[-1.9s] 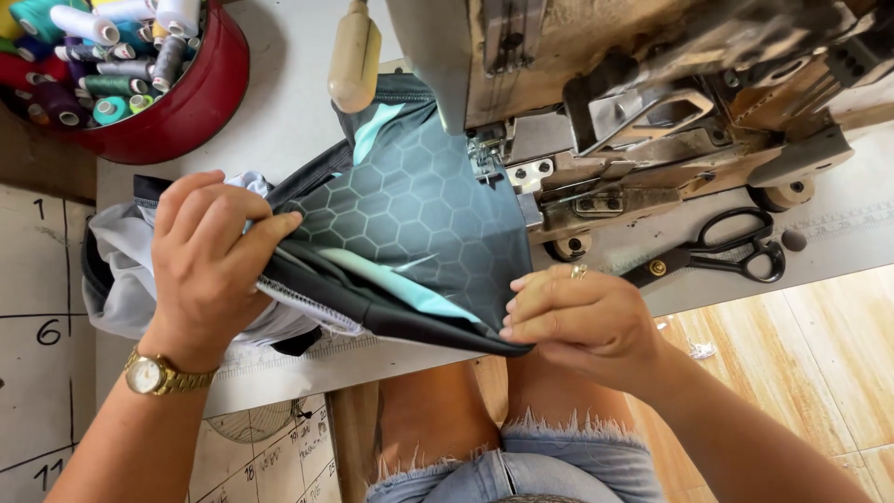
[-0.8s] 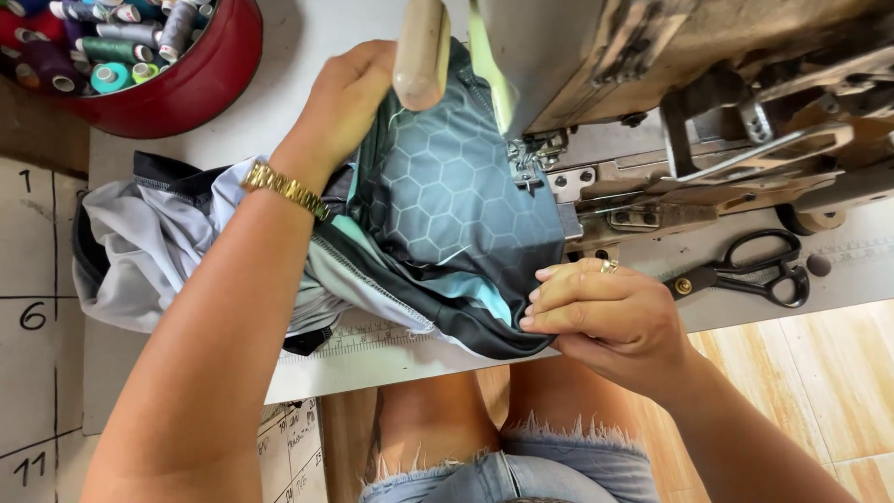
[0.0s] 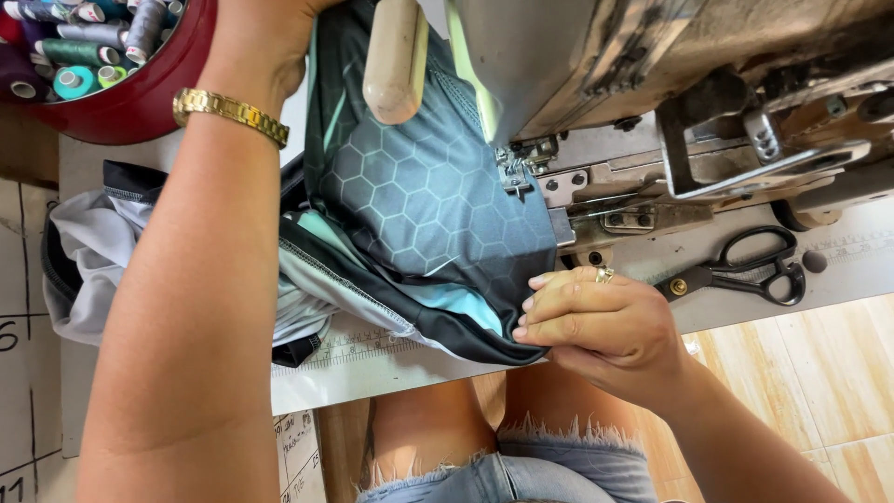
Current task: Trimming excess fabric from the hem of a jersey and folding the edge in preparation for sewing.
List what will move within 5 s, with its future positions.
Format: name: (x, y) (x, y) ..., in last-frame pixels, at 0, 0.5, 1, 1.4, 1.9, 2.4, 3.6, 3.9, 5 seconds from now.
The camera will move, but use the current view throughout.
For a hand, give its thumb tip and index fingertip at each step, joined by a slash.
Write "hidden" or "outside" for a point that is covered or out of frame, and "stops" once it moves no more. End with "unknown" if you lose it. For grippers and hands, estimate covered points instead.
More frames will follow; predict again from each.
dark gray, teal and white jersey: (335, 224) (370, 244) (400, 276) (397, 269) (320, 231) (293, 263) (249, 331) (348, 373) (367, 270)
left hand: (376, 12)/outside (400, 78)/(415, 45) (463, 180)/(470, 117) (456, 162)/(467, 88) (483, 356)/(471, 313) (239, 373)/(218, 308) (375, 307)/(335, 263) (301, 318)/(319, 308) (337, 279)/(351, 284)
right hand: (533, 336)/(522, 341) (541, 347)/(522, 352) (542, 345)/(523, 345) (540, 317)/(522, 319) (536, 276)/(519, 283) (516, 285)/(516, 288) (393, 498)/outside outside (547, 403)/(535, 419)

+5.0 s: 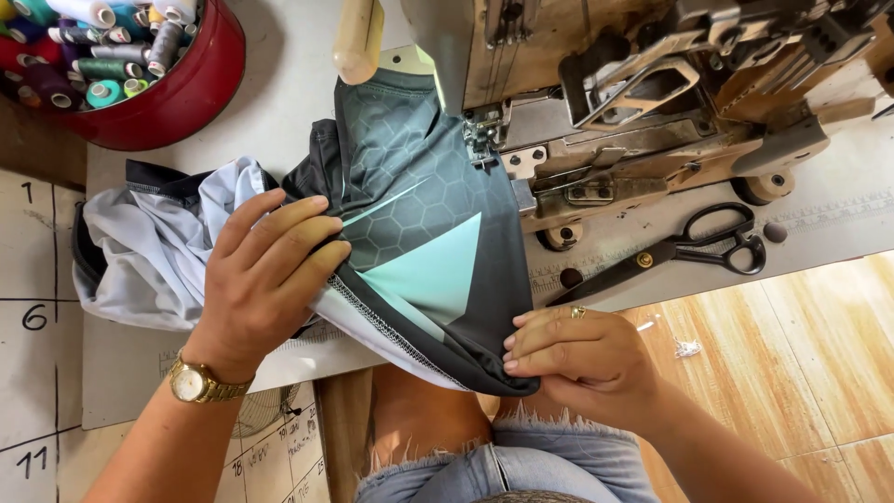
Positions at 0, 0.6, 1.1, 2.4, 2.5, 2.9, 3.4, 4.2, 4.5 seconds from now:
dark gray, teal and white jersey: (356, 238) (353, 222) (341, 212) (316, 236) (311, 223) (309, 228) (309, 222) (302, 231) (306, 231)
black tailor's scissors: (672, 249) (672, 249) (672, 249) (672, 249) (672, 249) (660, 252) (673, 317) (619, 330) (674, 348)
left hand: (329, 243)/(342, 251) (318, 206)/(339, 216) (315, 188)/(330, 195) (317, 372)/(299, 316) (386, 327)/(382, 314) (487, 247)/(473, 246) (467, 279)/(472, 291) (471, 295)/(475, 304) (492, 333)/(461, 297)
right hand: (524, 360)/(511, 373) (526, 321)/(511, 334) (521, 291)/(505, 304) (487, 355)/(471, 349) (503, 369)/(481, 357) (730, 253)/(702, 231) (746, 353)/(716, 329) (681, 383)/(667, 371) (741, 402)/(681, 385)

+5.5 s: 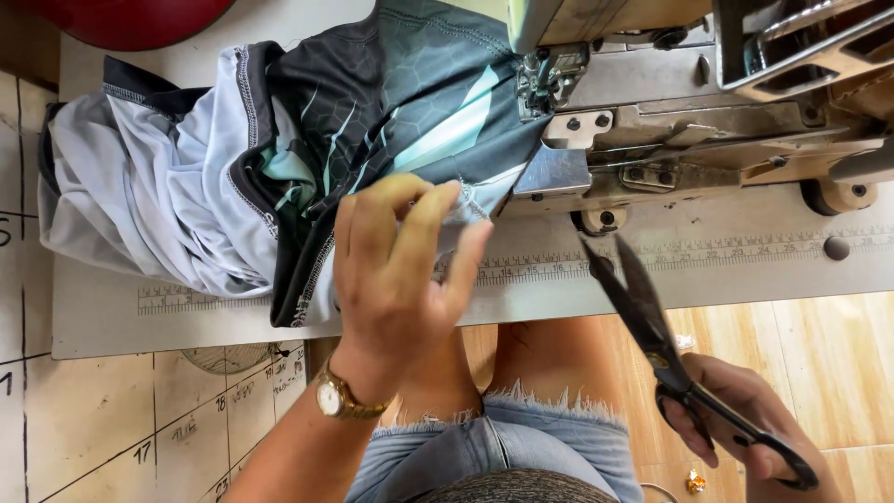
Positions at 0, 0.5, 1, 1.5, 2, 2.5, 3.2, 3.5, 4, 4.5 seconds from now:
dark gray, teal and white jersey: (300, 168) (295, 167) (290, 170) (294, 176) (285, 183) (337, 174) (368, 172) (372, 145) (351, 112) (358, 113)
black tailor's scissors: (676, 377) (572, 350) (565, 342) (647, 279) (638, 242) stops
left hand: (476, 219)/(452, 197) (442, 241)/(437, 247) (435, 255)/(434, 275) (383, 274)/(345, 226) (293, 299)/(291, 296) (445, 236)/(465, 221) (437, 261)/(470, 236) (429, 214)/(468, 194) (414, 137)/(460, 128) (382, 127)/(460, 104)
right hand: (756, 455)/(670, 418) (655, 425)/(589, 397) (618, 417)/(591, 395) (679, 351)/(685, 301) (594, 269)/(593, 226) (548, 402)/(538, 395) (561, 386)/(552, 378) (567, 348)/(553, 339) (580, 284)/(564, 277) (575, 255)/(567, 255)

